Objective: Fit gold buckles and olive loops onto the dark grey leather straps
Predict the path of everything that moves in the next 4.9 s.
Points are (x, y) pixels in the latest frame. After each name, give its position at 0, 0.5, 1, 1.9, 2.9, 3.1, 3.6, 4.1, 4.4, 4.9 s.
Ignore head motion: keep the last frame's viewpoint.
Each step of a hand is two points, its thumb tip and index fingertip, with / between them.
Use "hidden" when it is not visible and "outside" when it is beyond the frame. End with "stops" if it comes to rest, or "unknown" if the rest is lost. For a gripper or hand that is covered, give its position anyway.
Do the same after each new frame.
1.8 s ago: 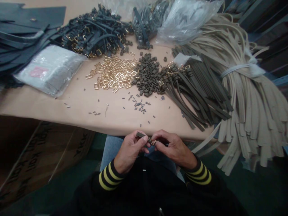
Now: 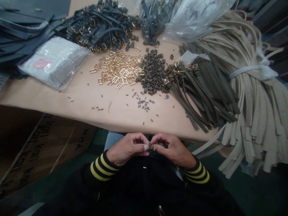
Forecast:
dark olive-grey leather strap: (151, 146) (149, 143) (155, 145) (156, 144) (154, 107) (151, 108) (162, 109) (168, 115) (167, 117) (166, 113)
gold buckle: (154, 147) (151, 143) (151, 142) (148, 142) (133, 114) (133, 115) (137, 121) (142, 131) (142, 133) (142, 135)
olive loop: hidden hidden hidden hidden (146, 109) (146, 110) (147, 115) (150, 123) (151, 126) (149, 126)
olive loop: hidden hidden hidden hidden hidden (144, 92) (149, 119) (153, 128) (153, 129) (151, 130)
left hand: (152, 148)/(148, 147) (151, 143)/(148, 145) (153, 146)/(152, 140) (154, 144)/(145, 146) (141, 111)/(141, 120) (140, 112)/(140, 121) (142, 119)/(142, 128) (148, 131)/(146, 140) (147, 132)/(147, 141) (146, 134)/(145, 142)
right hand: (153, 146)/(150, 147) (153, 144)/(152, 145) (154, 147)/(155, 148) (159, 148)/(160, 149) (150, 91)/(150, 93) (147, 92)/(146, 94) (152, 121)/(147, 118) (154, 131)/(153, 127) (154, 133)/(153, 129) (152, 134)/(152, 129)

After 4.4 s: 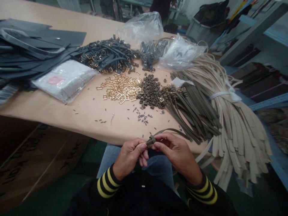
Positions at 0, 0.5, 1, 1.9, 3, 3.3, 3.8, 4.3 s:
dark olive-grey leather strap: (166, 130) (164, 126) (164, 128) (163, 126) (163, 121) (164, 125) (166, 129) (167, 132)
olive loop: (152, 137) (150, 138) (150, 137) (152, 135) (155, 126) (156, 129) hidden hidden
left hand: (149, 143)/(148, 152) (148, 144)/(146, 153) (147, 141)/(146, 151) (147, 141)/(146, 151) (147, 136)/(147, 142) (148, 138)/(148, 146) (149, 140)/(147, 150) (149, 143)/(149, 153)

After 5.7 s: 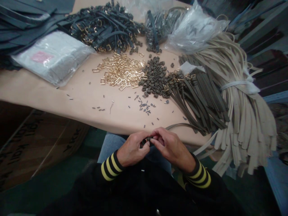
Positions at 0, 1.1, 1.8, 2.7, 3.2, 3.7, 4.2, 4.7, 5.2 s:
dark olive-grey leather strap: (172, 126) (163, 145) (163, 149) (159, 148) (162, 143) (164, 138) (200, 96) hidden hidden
gold buckle: (146, 140) (147, 143) (145, 145) (150, 145) (155, 141) (160, 138) hidden hidden hidden
olive loop: (150, 139) (155, 144) (156, 148) (156, 147) (159, 142) (162, 138) hidden hidden hidden
dark olive-grey leather strap: hidden hidden hidden hidden hidden hidden hidden (210, 91) (165, 128)
left hand: (150, 143)/(156, 138) (152, 143)/(155, 145) (153, 145)/(152, 151) (152, 147)/(154, 147) (154, 144)/(156, 148) (161, 136)/(158, 141) (170, 115)/(176, 110) (169, 114)/(174, 111) (158, 117)/(157, 125)
right hand: (153, 140)/(152, 139) (158, 149)/(164, 150) (158, 152)/(156, 152) (158, 149)/(162, 158) (158, 149)/(164, 158) (167, 141)/(168, 147) (199, 77)/(197, 81) (210, 77)/(210, 81) (173, 138)/(172, 142)

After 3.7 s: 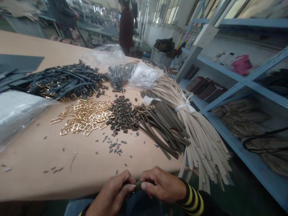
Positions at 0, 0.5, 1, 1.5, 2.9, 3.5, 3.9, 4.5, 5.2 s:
dark olive-grey leather strap: (140, 184) (164, 123) hidden hidden hidden hidden hidden hidden hidden
dark olive-grey leather strap: hidden hidden (170, 118) (136, 172) (121, 188) (122, 184) (118, 194) (128, 159) (130, 163)
olive loop: hidden hidden hidden hidden hidden hidden hidden (107, 142) (116, 155)
left hand: (134, 183)/(133, 192) (141, 151)/(145, 144) (141, 151)/(144, 146) (126, 162)/(128, 171) (119, 197)/(121, 199) (115, 205)/(118, 209) (113, 185)/(114, 189) (108, 144)/(112, 144) (118, 154)/(114, 156)
right hand: (143, 186)/(146, 195) (158, 109)/(158, 111) (165, 107)/(167, 110) (146, 181)/(148, 186) (124, 199)/(122, 202) (125, 193)/(127, 192) (120, 200)/(122, 200) (126, 162)/(131, 171) (129, 167)/(130, 174)

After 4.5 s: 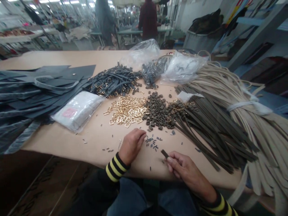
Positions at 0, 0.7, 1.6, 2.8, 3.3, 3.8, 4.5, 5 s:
dark olive-grey leather strap: (166, 155) (169, 160) (167, 179) (156, 164) (159, 156) (160, 155) (173, 163) (174, 165)
olive loop: (146, 135) (155, 149) (164, 177) (162, 168) (164, 160) (164, 159) (177, 168) (179, 172)
gold buckle: hidden hidden hidden hidden hidden (127, 119) (164, 171) (169, 180)
left hand: (147, 137)/(149, 138) (158, 148)/(153, 149) (160, 177)/(161, 181) (147, 153)/(148, 160) (130, 123)/(131, 124) (129, 124)/(130, 124) (166, 172)/(161, 169) (171, 181)/(168, 180)
right hand: (165, 158)/(169, 168) (168, 163)/(170, 171) (171, 184)/(175, 196) (163, 169)/(165, 177) (163, 160)/(164, 166) (164, 160)/(165, 164) (168, 172)/(166, 172) (169, 174)/(171, 180)

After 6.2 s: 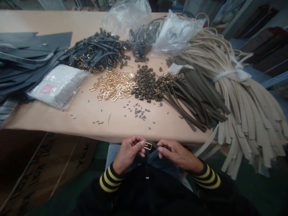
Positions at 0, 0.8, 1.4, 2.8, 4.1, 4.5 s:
dark olive-grey leather strap: (155, 145) (154, 154) (150, 150) (147, 150) (152, 158) (153, 158)
gold buckle: (148, 146) (155, 154) (154, 152) (155, 155) (156, 159) (155, 158)
left hand: (147, 142)/(145, 144) (155, 151)/(152, 152) (153, 150)/(151, 149) (153, 150)/(149, 150) (153, 157)/(153, 161) (154, 157)/(151, 159)
right hand: (157, 148)/(160, 156) (157, 155)/(157, 160) (155, 153)/(155, 154) (155, 158)/(151, 153) (155, 160)/(156, 156) (154, 158)/(155, 156)

